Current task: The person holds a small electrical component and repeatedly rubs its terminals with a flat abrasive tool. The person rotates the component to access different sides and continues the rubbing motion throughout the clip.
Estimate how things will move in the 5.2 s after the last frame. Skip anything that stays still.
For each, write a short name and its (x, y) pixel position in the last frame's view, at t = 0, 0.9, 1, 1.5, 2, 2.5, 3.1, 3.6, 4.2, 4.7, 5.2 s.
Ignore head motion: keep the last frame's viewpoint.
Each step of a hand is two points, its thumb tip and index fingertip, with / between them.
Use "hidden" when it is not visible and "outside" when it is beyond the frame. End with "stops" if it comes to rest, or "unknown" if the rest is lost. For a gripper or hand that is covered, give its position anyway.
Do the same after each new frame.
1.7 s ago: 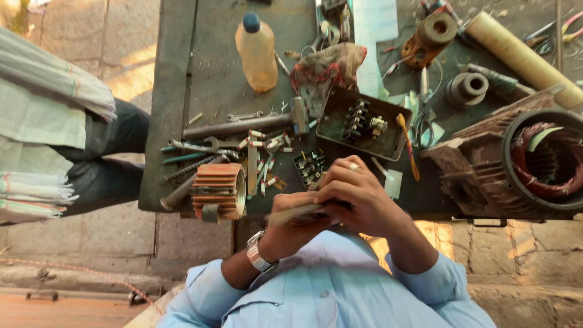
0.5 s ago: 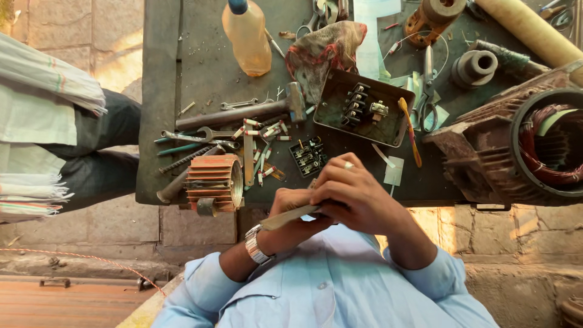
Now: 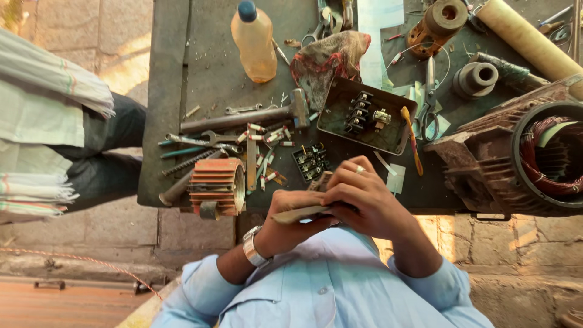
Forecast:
black electrical contact block with metal terminals: (321, 214) (317, 210) (315, 209) (316, 205) (324, 187) (327, 188) (308, 167) (306, 173) (309, 177) (306, 181) (300, 178)
folded strip of sandpaper: (301, 214) (297, 209) (286, 218) (292, 208) (326, 159) (316, 152) (317, 116) (323, 106) (330, 95) (294, 127) (321, 120)
left hand: (336, 219)/(332, 209) (331, 213)/(328, 202) (331, 214)/(330, 204) (330, 210)/(330, 199) (326, 193)/(325, 174) (329, 197)/(328, 182) (318, 175)/(318, 155) (318, 177)/(318, 162) (323, 192)/(322, 172) (322, 194)/(318, 159) (325, 185)/(315, 156)
right hand: (320, 212)/(320, 199) (316, 205)/(318, 194) (316, 208)/(315, 198) (317, 201)/(317, 193) (340, 175)/(347, 162) (323, 152)/(327, 147) (328, 136)/(333, 136) (310, 154)/(318, 153) (336, 119)/(340, 114) (310, 155)/(296, 156) (326, 150)/(320, 138)

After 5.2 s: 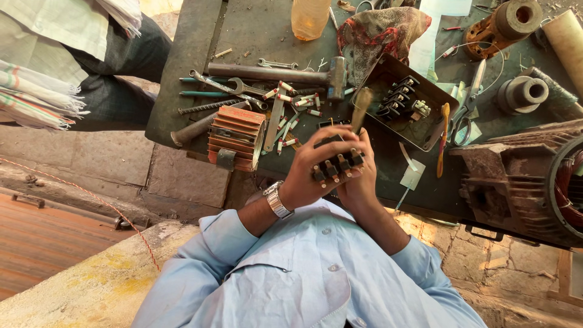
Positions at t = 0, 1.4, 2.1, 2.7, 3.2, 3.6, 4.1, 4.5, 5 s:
black electrical contact block with metal terminals: (336, 162) (343, 191) (344, 202) (363, 202) (368, 210) (369, 199) (353, 185) (346, 186) (337, 185)
folded strip of sandpaper: (361, 109) (328, 185) (342, 203) (340, 204) (353, 222) (354, 212) (336, 196) (343, 198) (329, 199)
left hand: (359, 176)/(360, 144) (357, 212)/(360, 189) (359, 225)/(367, 208) (380, 227)/(385, 209) (386, 227)/(391, 211) (379, 221)/(386, 203) (367, 209)/(378, 192) (356, 209)/(365, 193) (354, 210)/(364, 191)
right hand: (358, 141)/(354, 127) (352, 195)/(362, 183) (360, 217)/(371, 203) (376, 214)/(387, 203) (382, 217)/(393, 209) (385, 210)/(395, 202) (374, 200)/(380, 191) (366, 199)/(376, 189) (354, 200)/(362, 186)

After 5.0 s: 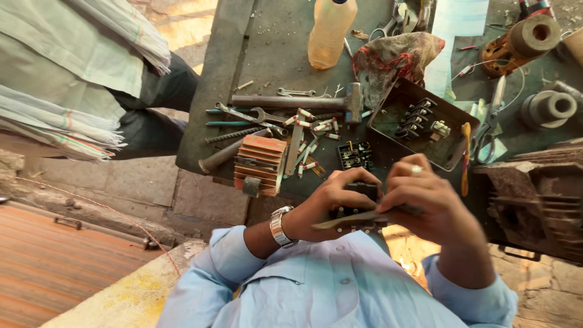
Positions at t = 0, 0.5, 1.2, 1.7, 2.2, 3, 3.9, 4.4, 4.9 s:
black electrical contact block with metal terminals: (353, 206) (354, 215) (367, 213) (364, 203) (368, 207) (370, 202) (348, 157) (357, 162) (356, 170)
folded strip of sandpaper: (346, 220) (337, 230) (355, 239) (399, 184) (369, 184) (386, 148) (344, 218) (338, 189) (352, 202)
left hand: (371, 230)/(380, 212) (371, 236)/(380, 220) (378, 236)/(389, 223) (383, 220)/(390, 204) (383, 216)/(393, 198) (378, 210)/(383, 186) (348, 167)/(355, 142) (362, 172)/(364, 152) (367, 185)/(366, 163)
right hand: (371, 221)/(378, 207) (369, 230)/(377, 217) (383, 233)/(389, 223) (411, 191)/(416, 180) (404, 189)/(404, 179) (421, 170)/(419, 161) (361, 213)/(376, 209) (368, 193)/(383, 196) (378, 198)/(395, 209)

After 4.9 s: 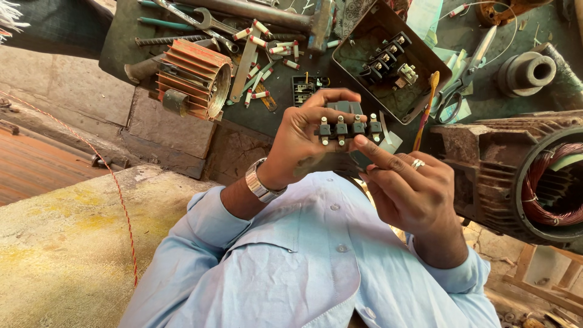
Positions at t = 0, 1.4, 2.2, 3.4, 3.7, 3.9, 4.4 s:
black electrical contact block with metal terminals: (347, 128) (357, 142) (369, 169) (363, 171) (365, 169) (366, 162) (363, 164)
folded strip of sandpaper: (335, 164) (315, 194) (333, 191) (344, 187) (344, 186) (337, 179) (324, 184)
left hand: (356, 147)/(361, 120) (363, 158)/(379, 129) (375, 205)/(387, 198) (374, 200)/(388, 188) (375, 202)/(390, 187) (375, 192)/(382, 184) (377, 189)/(390, 180)
right hand: (366, 164)/(383, 179) (355, 207)/(364, 210) (371, 198)/(386, 186) (370, 193)/(388, 183) (371, 193)/(385, 180) (369, 187)/(377, 171) (361, 186)/(370, 177)

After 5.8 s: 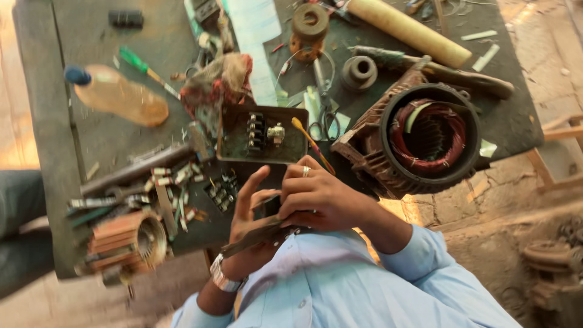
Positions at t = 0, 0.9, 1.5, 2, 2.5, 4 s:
black electrical contact block with metal terminals: (271, 215) (261, 199) (257, 203) (249, 202) (254, 210) (249, 218)
folded strip of sandpaper: (252, 240) (242, 216) (241, 212) (235, 223) (261, 183) (259, 222)
left hand: (296, 221)/(293, 214) (281, 208)/(276, 199) (274, 209)/(269, 194) (275, 206)/(268, 189) (266, 212)/(259, 200) (266, 228)/(261, 214)
right hand: (280, 229)/(280, 219) (266, 212)/(266, 198) (257, 206)/(255, 194) (263, 216)/(260, 201) (274, 189)/(283, 175) (272, 224)/(271, 206)

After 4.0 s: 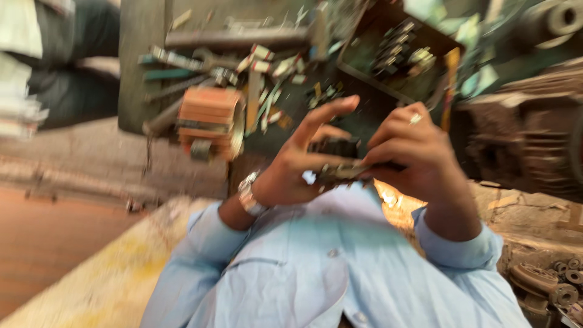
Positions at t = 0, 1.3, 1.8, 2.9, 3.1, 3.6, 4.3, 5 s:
black electrical contact block with metal terminals: (339, 162) (349, 176) (346, 173) (346, 162) (343, 170) (352, 170) (354, 172) (357, 169)
folded strip of sandpaper: (346, 171) (334, 184) (349, 187) (349, 187) (337, 194) (352, 200) (348, 201) (365, 192)
left hand: (350, 181)/(358, 165) (366, 195)/(371, 179) (363, 195)/(367, 180) (364, 187)/(371, 173) (365, 190)/(369, 180) (367, 194)/(374, 187) (377, 195)/(381, 185) (371, 190)/(378, 180)
right hand: (359, 179)/(370, 160) (355, 187)/(352, 180) (355, 188)/(357, 179) (358, 191)/(361, 175) (357, 192)/(360, 182) (368, 195)/(372, 186) (368, 195)/(372, 184) (369, 193)/(375, 181)

